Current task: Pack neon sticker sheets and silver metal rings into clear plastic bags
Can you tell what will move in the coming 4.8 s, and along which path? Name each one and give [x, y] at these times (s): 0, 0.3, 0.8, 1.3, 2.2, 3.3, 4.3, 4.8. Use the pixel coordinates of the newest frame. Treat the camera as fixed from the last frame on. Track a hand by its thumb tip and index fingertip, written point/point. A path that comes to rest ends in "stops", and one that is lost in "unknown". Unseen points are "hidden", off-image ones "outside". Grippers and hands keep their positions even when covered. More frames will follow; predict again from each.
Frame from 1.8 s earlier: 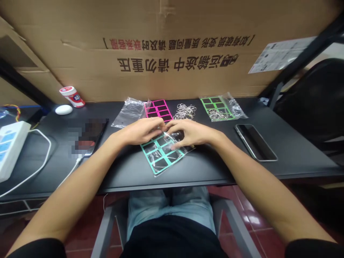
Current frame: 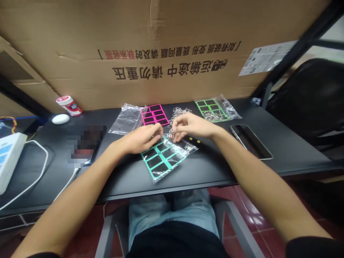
clear bag with teal sticker sheet: [164, 156] [161, 158] [157, 159] [154, 158] [160, 157] stops
small bunch of silver rings: [171, 136] [167, 145] [159, 150] [154, 153] [160, 150] [162, 149] hidden hidden
left hand: [161, 138]/[161, 138] [158, 137]/[160, 138] [154, 138]/[156, 139] [151, 138]/[153, 139] [157, 138]/[158, 137] stops
right hand: [171, 134]/[174, 133] [176, 147]/[171, 142] [176, 143]/[166, 137] [174, 136]/[175, 138] [173, 125]/[173, 124] [169, 131]/[170, 129] [172, 125]/[171, 123] [178, 124]/[175, 124]

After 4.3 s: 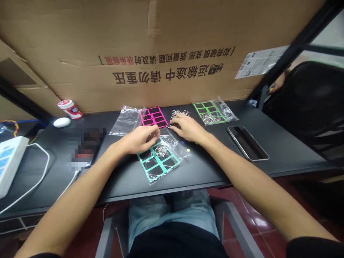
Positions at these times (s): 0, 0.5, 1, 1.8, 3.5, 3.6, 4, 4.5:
right hand: [171, 127]/[170, 126] [176, 126]/[174, 126] [167, 134]/[166, 131] [185, 124]/[189, 123] unknown

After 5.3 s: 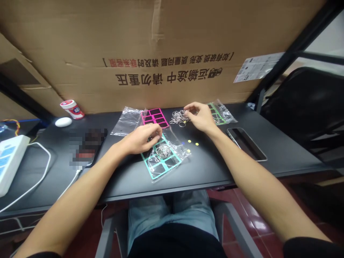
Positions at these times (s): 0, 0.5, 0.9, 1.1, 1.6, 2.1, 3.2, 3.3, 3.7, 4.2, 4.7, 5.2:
right hand: [185, 113]/[184, 111] [180, 113]/[181, 111] [182, 123]/[179, 117] [186, 123]/[181, 118] [186, 115]/[184, 115] [186, 107]/[188, 109] [185, 119]/[181, 118] [184, 124]/[182, 124] [179, 125]/[179, 128] [180, 117]/[179, 117] [183, 110]/[184, 111] [181, 112]/[181, 114]

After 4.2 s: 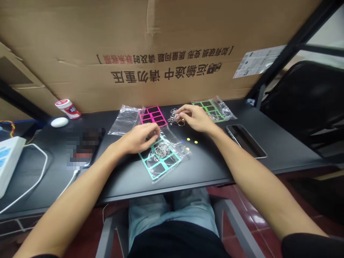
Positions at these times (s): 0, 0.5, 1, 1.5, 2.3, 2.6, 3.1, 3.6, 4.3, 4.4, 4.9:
tangled bunch of silver rings: [178, 118] [181, 117] [180, 117] [181, 116] [181, 117] [182, 117] [182, 118] [163, 147] stops
right hand: [178, 115]/[177, 115] [181, 108]/[182, 109] [179, 110]/[179, 112] [183, 104]/[183, 106] [180, 105]/[181, 109] [180, 105]/[182, 109] [176, 110]/[179, 111] [169, 127]/[165, 127] [180, 126]/[181, 125] [181, 126]/[183, 124] [189, 114]/[186, 110]

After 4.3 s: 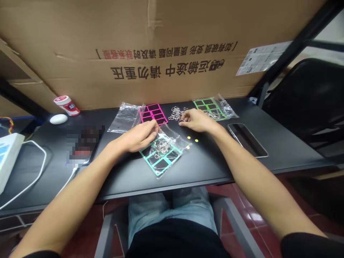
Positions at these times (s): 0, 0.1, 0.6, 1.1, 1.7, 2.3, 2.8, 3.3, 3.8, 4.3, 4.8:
clear bag with teal sticker sheet: [162, 151] [162, 151] [162, 151] [162, 151] [162, 151] [161, 141] [162, 122] [165, 128] [164, 138] [182, 101] [210, 103]
tangled bunch of silver rings: [162, 148] [162, 147] [162, 148] [162, 148] [162, 149] [165, 138] [172, 129] [179, 136] [176, 149] [185, 115] [209, 111]
left hand: [157, 134]/[155, 135] [156, 134]/[154, 135] [156, 135]/[155, 136] [157, 135]/[156, 135] [157, 135]/[156, 135] [153, 123]/[153, 123] [158, 120]/[141, 93] [153, 117]/[153, 112] [148, 121]/[150, 126] [147, 115]/[141, 101] [136, 118]/[134, 118]
right hand: [180, 124]/[182, 123] [181, 124]/[183, 122] [189, 111]/[187, 108] [191, 114]/[187, 113] [183, 103]/[185, 102] [172, 115]/[175, 113] [176, 106]/[176, 108] [174, 115]/[170, 111] [178, 119]/[178, 128] [196, 103]/[191, 96] [222, 107]/[219, 102]

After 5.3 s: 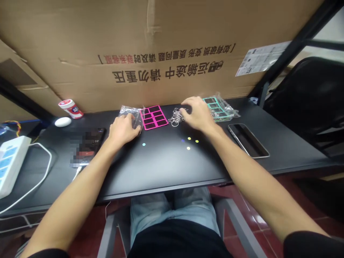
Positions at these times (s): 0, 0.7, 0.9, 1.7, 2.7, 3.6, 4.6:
pink sticker sheet: [154, 118] [153, 119] [152, 119] [156, 117] [158, 125] [153, 127] [148, 133]
clear plastic bag: [131, 118] [131, 120] [131, 120] [135, 122] [140, 128] [145, 134] [152, 132]
left hand: [140, 127]/[134, 119] [137, 127]/[136, 119] [137, 127]/[137, 120] [136, 126]/[135, 123] [146, 127]/[144, 131] [152, 127]/[150, 131] [161, 129]/[155, 131]
right hand: [182, 109]/[180, 106] [149, 123]/[156, 111] [146, 123]/[156, 111] [157, 114]/[158, 112] [159, 124]/[164, 116] [162, 122]/[164, 118] [159, 130]/[163, 136]

